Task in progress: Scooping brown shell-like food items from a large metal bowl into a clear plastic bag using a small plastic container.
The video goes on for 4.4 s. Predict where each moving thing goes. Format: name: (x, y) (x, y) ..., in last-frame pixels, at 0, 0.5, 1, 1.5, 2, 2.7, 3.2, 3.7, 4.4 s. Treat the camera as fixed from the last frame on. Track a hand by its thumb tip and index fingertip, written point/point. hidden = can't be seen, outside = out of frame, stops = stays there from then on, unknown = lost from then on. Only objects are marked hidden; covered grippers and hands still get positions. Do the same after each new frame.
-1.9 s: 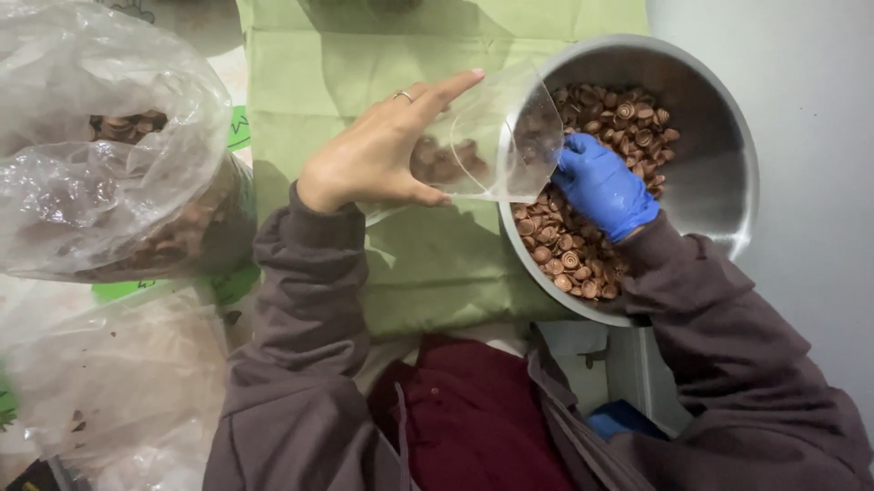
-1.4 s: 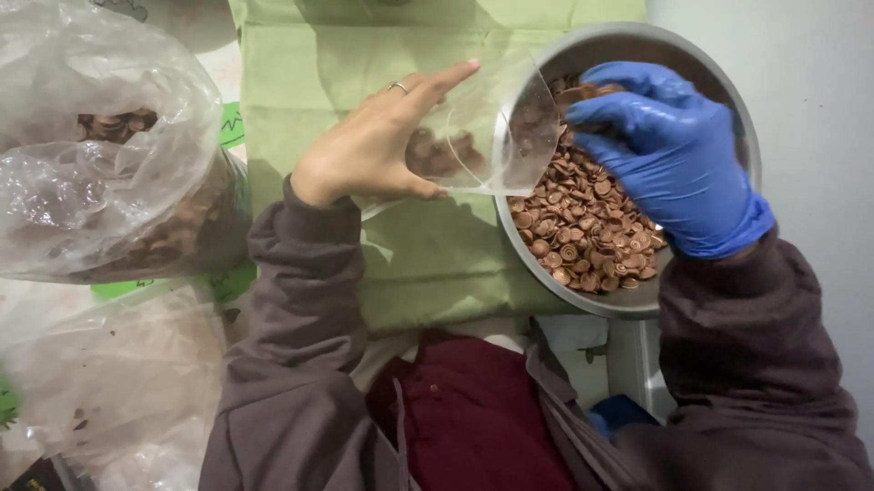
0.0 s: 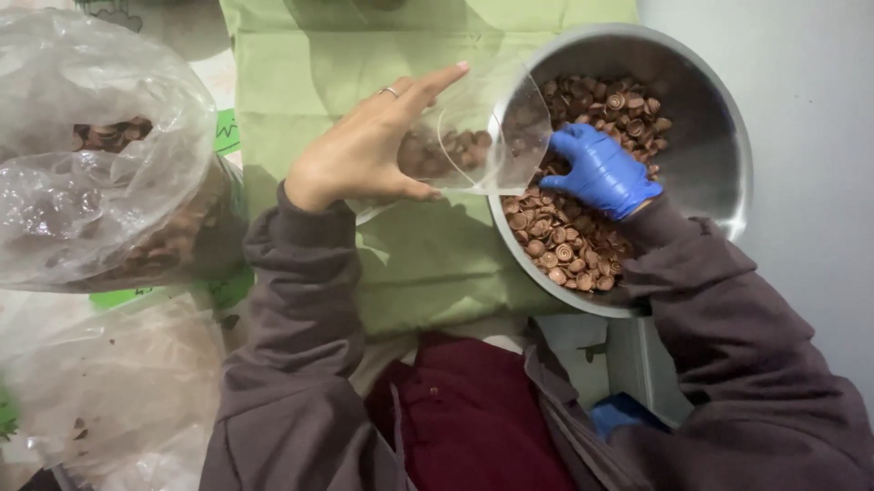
handful of brown spiral snacks: hidden hidden (584, 123) (533, 127) hidden hidden hidden hidden hidden
right hand: (542, 183)/(544, 146) (553, 166)/(549, 153) (558, 151)/(556, 116) (514, 144)/(500, 117) (571, 153)/(561, 136) (587, 157)/(580, 148) (576, 202)/(555, 143) (579, 195)/(557, 171) (569, 157)/(564, 145)

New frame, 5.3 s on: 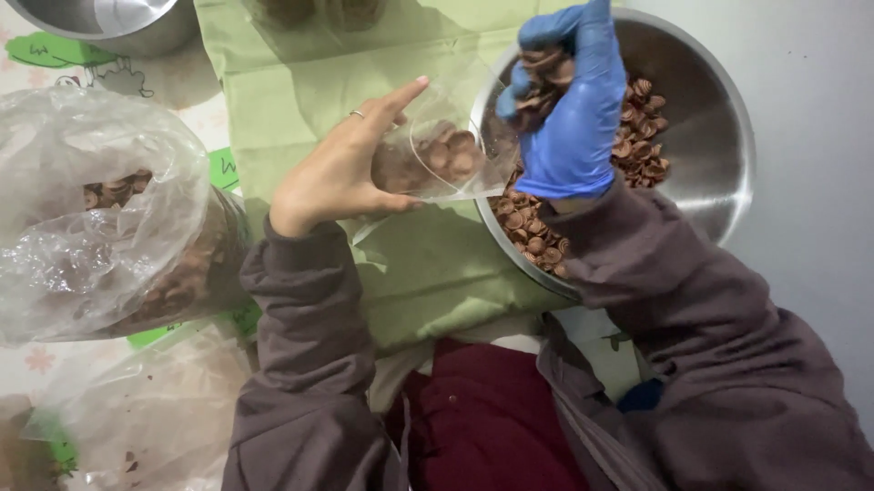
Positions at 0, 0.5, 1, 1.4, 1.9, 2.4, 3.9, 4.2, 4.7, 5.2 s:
handful of brown spiral snacks: (541, 86) (490, 135) hidden hidden hidden hidden hidden hidden hidden hidden
handful of brown spiral snacks: hidden hidden hidden hidden hidden (553, 161) (526, 92) hidden hidden hidden
right hand: (593, 13)/(545, 36) (575, 56)/(509, 94) (578, 72)/(567, 91) (558, 165)/(558, 146) (525, 146)/(525, 157) (547, 131)/(535, 138) (554, 54)/(538, 32) (578, 60)/(530, 31) (564, 74)/(533, 53) (558, 236)/(521, 162)

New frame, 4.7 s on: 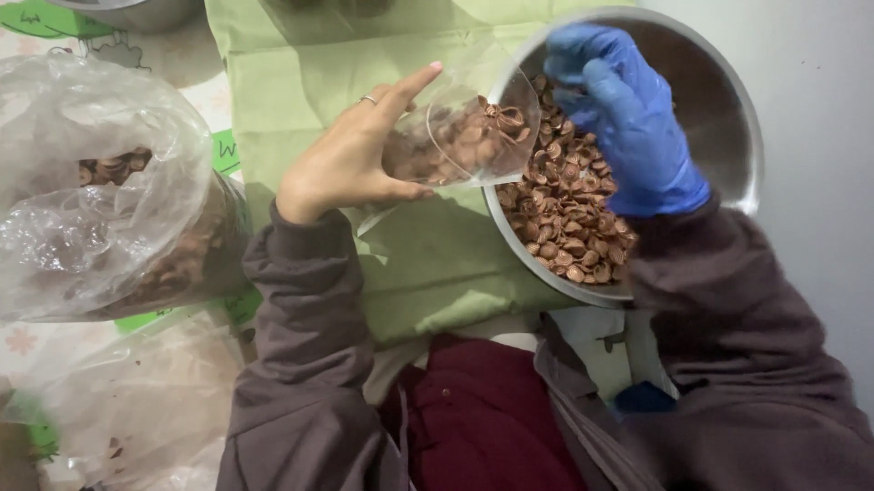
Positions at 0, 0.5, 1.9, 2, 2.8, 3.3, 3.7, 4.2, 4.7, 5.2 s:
small clear zip pouch: (459, 130) (459, 131) (460, 131) (458, 132) (468, 130) (415, 97) (423, 104) (440, 130) (456, 131) (456, 131)
handful of brown spiral snacks: hidden hidden (594, 72) (567, 75) hidden hidden hidden hidden hidden hidden
handful of brown spiral snacks: hidden hidden hidden hidden hidden hidden hidden hidden (579, 164) (572, 73)
left hand: (435, 200)/(437, 68) (435, 200)/(438, 68) (434, 197)/(437, 67) (434, 198)/(437, 67) (438, 187)/(455, 52) (432, 166)/(386, 22) (434, 162)/(414, 40) (406, 179)/(428, 74) (418, 182)/(440, 75) (424, 183)/(439, 69)
right hand: (588, 70)/(556, 48) (562, 236)/(528, 160) (642, 16)/(592, 37) (609, 12)/(570, 38) (594, 51)/(550, 35) (638, 38)/(602, 54) (500, 209)/(499, 183) (564, 190)/(564, 143) (557, 173)/(550, 149) (575, 59)/(583, 21)

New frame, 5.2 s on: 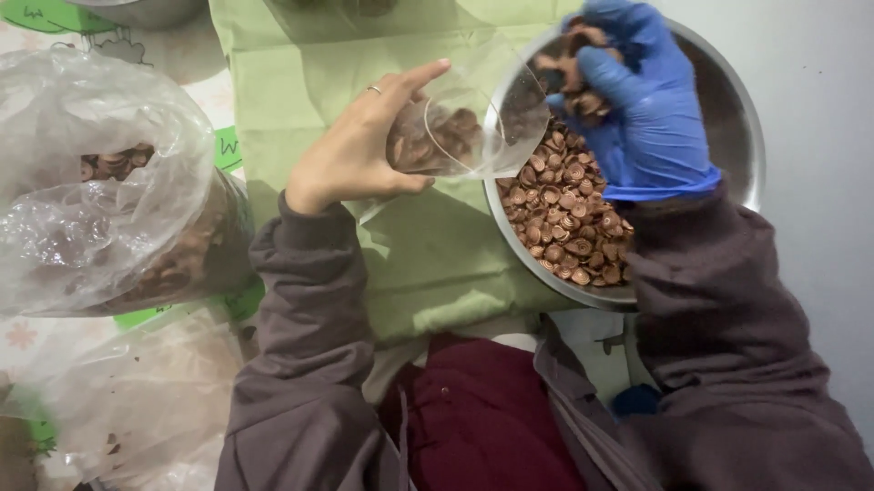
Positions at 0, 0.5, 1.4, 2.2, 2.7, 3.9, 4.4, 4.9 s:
small clear zip pouch: (460, 128) (453, 124) (409, 100) (403, 164) (401, 220) (404, 275) (404, 278) (400, 281)
handful of brown spiral snacks: (578, 71) (520, 84) hidden hidden hidden hidden hidden hidden
left hand: (427, 180)/(444, 66) (423, 179)/(441, 64) (433, 151)/(382, 15) (414, 225)/(417, 130) (412, 288)/(392, 232) (347, 247)/(345, 247) (352, 248)/(355, 246) (371, 249)/(368, 249)
right hand: (580, 57)/(589, 19) (525, 81)/(515, 47) (600, 85)/(571, 77) (382, 245)/(437, 166) (388, 266)/(403, 198) (440, 233)/(449, 214) (415, 248)/(434, 218) (404, 254)/(426, 220)

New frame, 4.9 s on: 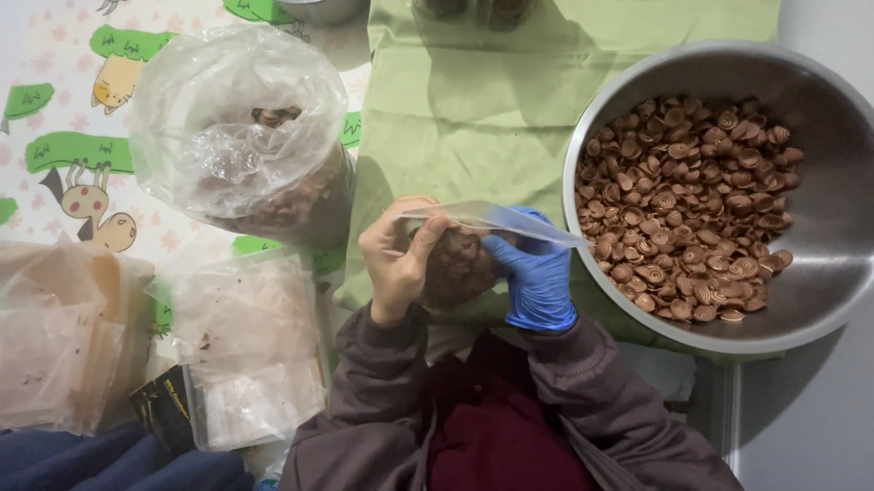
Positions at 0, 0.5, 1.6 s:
left hand: (445, 215)/(443, 215) (469, 237)/(453, 229) (461, 235)/(456, 236)
right hand: (473, 235)/(501, 211) (472, 239)/(498, 221) (482, 240)/(493, 227)

